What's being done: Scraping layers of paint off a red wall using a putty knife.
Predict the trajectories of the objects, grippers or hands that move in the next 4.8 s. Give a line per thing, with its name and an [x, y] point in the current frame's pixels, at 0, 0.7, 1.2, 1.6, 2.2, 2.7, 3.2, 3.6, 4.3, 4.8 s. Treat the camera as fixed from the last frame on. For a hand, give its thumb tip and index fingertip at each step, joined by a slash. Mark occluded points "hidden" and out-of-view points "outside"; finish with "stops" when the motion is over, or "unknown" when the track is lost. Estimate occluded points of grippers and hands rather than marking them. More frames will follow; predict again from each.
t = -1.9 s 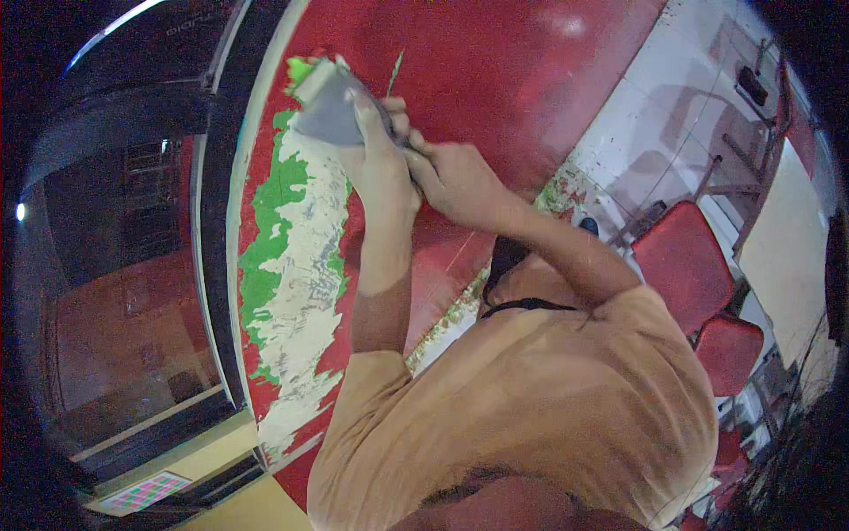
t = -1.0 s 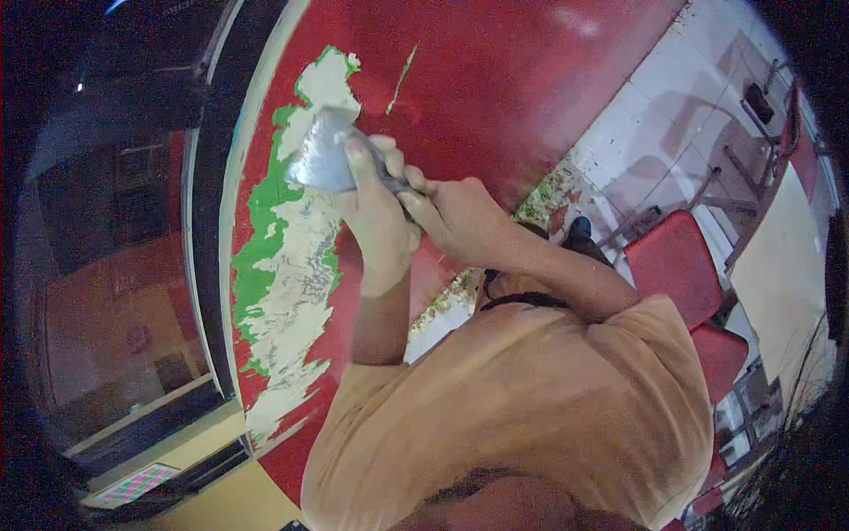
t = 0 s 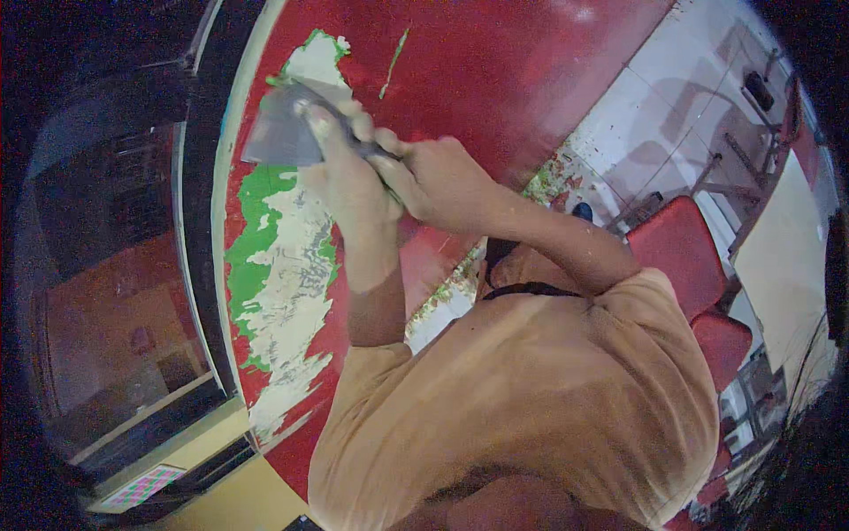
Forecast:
metal putty knife: [300, 133] [294, 139] [279, 137] [301, 115] outside [436, 149] [341, 164] [344, 145] [350, 121] [332, 102]
left hand: [308, 112]/[345, 110] [305, 118]/[344, 122] [293, 121]/[338, 123] [309, 99]/[356, 101] [425, 85]/[385, 58] [404, 142]/[464, 114] [328, 178]/[380, 155] [357, 180]/[376, 140] [311, 145]/[360, 117] [338, 110]/[325, 134]
right hand: [377, 166]/[382, 169] [383, 182]/[381, 173] [367, 175]/[369, 166] [381, 158]/[384, 147] [612, 51]/[580, 79] [449, 228]/[453, 174] [363, 240]/[366, 180] [357, 212]/[361, 159] [370, 194]/[378, 140] [359, 194]/[366, 164]

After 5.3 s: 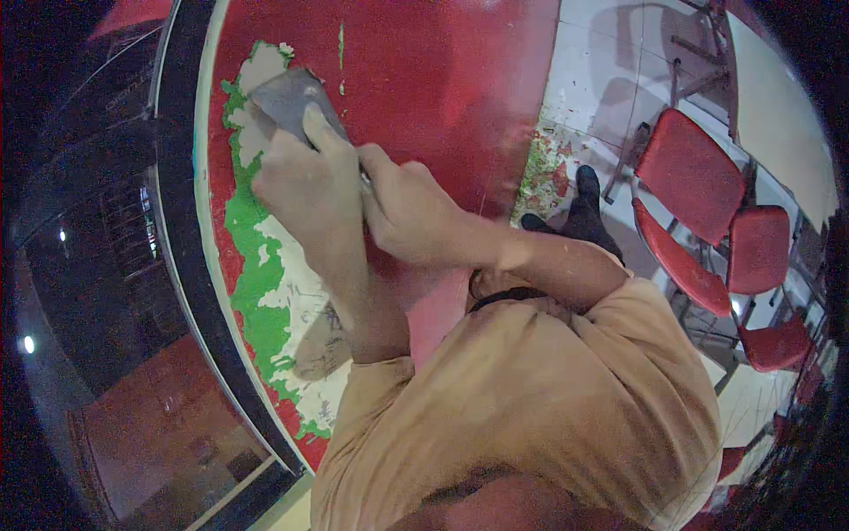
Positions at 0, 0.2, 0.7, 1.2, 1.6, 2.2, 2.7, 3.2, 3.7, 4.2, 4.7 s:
metal putty knife: [300, 113] [313, 115] [306, 82] [295, 64] [316, 64] [310, 46] outside [610, 22] [621, 50] [630, 70] [617, 73]
left hand: [310, 106]/[300, 134] [322, 110]/[313, 138] [321, 92]/[301, 112] [316, 64]/[301, 89] [334, 68]/[314, 95] [331, 39]/[314, 75] [343, 78]/[322, 63] [454, 146]/[445, 138] [348, 45]/[346, 46] [349, 24]/[327, 21] [393, 77]/[360, 64]
right hand: [354, 184]/[356, 164] [366, 192]/[370, 169] [355, 173]/[359, 156] [342, 168]/[352, 134] [363, 146]/[371, 131] [356, 112]/[366, 104] [533, 17]/[518, 28] [611, 36]/[592, 42] [625, 72]/[606, 74] [633, 83]/[614, 85] [621, 96]/[607, 85]

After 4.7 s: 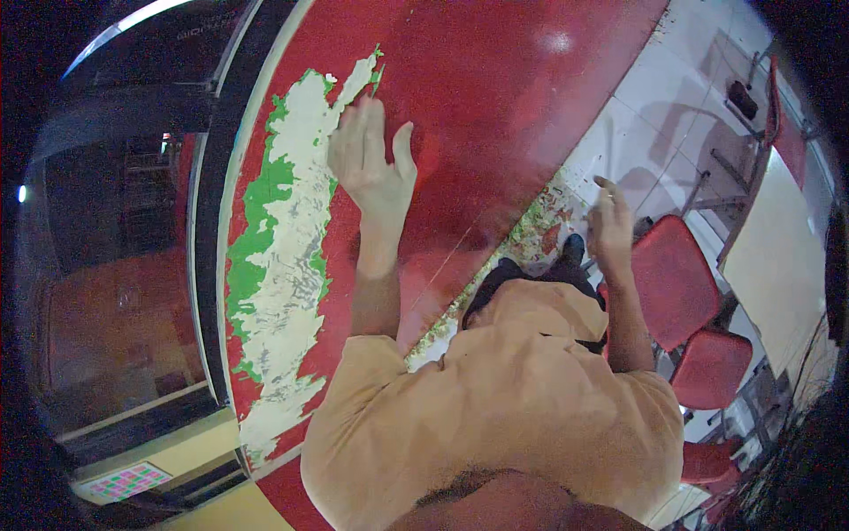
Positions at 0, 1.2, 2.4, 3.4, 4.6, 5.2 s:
metal putty knife: [610, 173] [339, 137] [330, 147] [352, 154] [328, 136] [342, 124]
left hand: [407, 123]/[384, 105] [349, 117]/[375, 113] [334, 128]/[362, 126] [359, 136]/[385, 139] [346, 132]/[370, 137] [360, 121]/[380, 127]
right hand: [603, 195]/[599, 180] [401, 195]/[394, 168] [383, 197]/[392, 199] [399, 187]/[406, 197] [392, 189]/[396, 200] [400, 175]/[405, 191]

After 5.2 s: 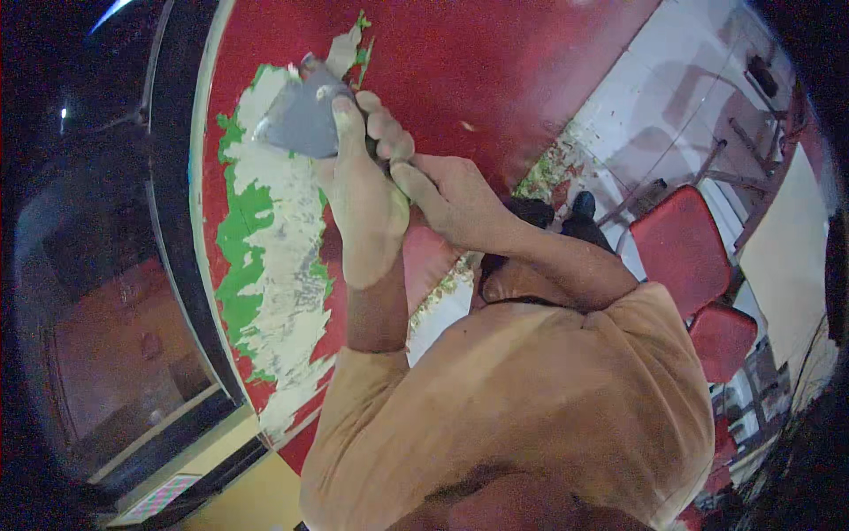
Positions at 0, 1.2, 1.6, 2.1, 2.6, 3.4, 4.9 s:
metal putty knife: [321, 121] [339, 115] [330, 131] [330, 166] [322, 157] [307, 111] [335, 128]
left hand: [343, 116]/[371, 121] [362, 95]/[389, 102] [353, 111]/[380, 118] [338, 137]/[366, 143] [336, 132]/[367, 137] [337, 97]/[365, 110] [339, 101]/[373, 110]
right hand: [402, 179]/[409, 191] [410, 166]/[415, 183] [404, 174]/[414, 189] [402, 197]/[416, 211] [397, 196]/[405, 211] [394, 164]/[402, 187] [400, 172]/[415, 197]

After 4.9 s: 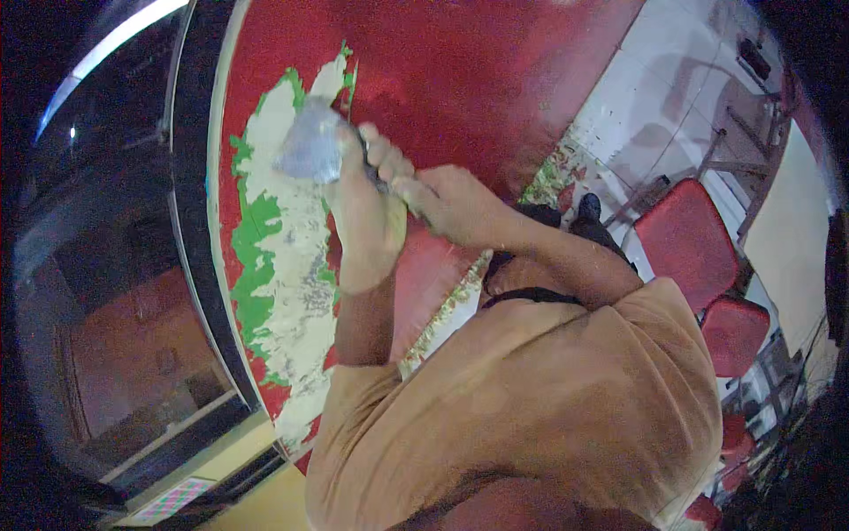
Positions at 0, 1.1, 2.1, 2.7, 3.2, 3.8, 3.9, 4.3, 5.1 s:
metal putty knife: [329, 146] [237, 77] [576, 67] [627, 104] [610, 131] [381, 199] [378, 196] [359, 209] [344, 206]
left hand: [330, 122]/[360, 127] [261, 64]/[300, 38] [440, 137]/[442, 107] [366, 102]/[359, 102] [392, 157]/[369, 142] [372, 200]/[405, 175] [376, 193]/[404, 178] [360, 200]/[386, 191] [354, 198]/[376, 191]
right hand: [389, 181]/[408, 204] [356, 109]/[374, 139] [582, 110]/[579, 106] [626, 144]/[631, 147] [607, 162]/[610, 157] [435, 249]/[426, 212] [429, 245]/[421, 215] [418, 246]/[409, 227] [416, 242]/[400, 225]

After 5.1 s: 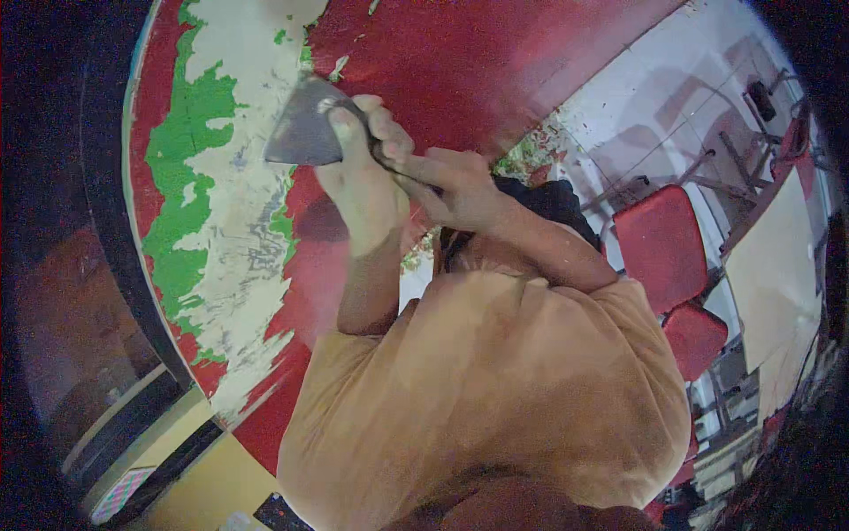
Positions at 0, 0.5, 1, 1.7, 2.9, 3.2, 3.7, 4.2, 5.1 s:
metal putty knife: [326, 129] [329, 99] [341, 91] [358, 108] [365, 36] [378, 77] [349, 78] [355, 125] [345, 93]
left hand: [346, 115]/[376, 113] [352, 89]/[384, 90] [360, 72]/[395, 78] [375, 74]/[405, 81] [403, 19]/[435, 44] [398, 53]/[431, 75] [371, 53]/[409, 73] [371, 94]/[409, 115] [373, 83]/[405, 106]
right hand: [409, 191]/[393, 166] [411, 175]/[402, 154] [412, 165]/[400, 137] [420, 165]/[412, 144] [439, 118]/[421, 85] [444, 144]/[428, 116] [432, 148]/[413, 123] [433, 166]/[415, 149] [428, 159]/[412, 137]

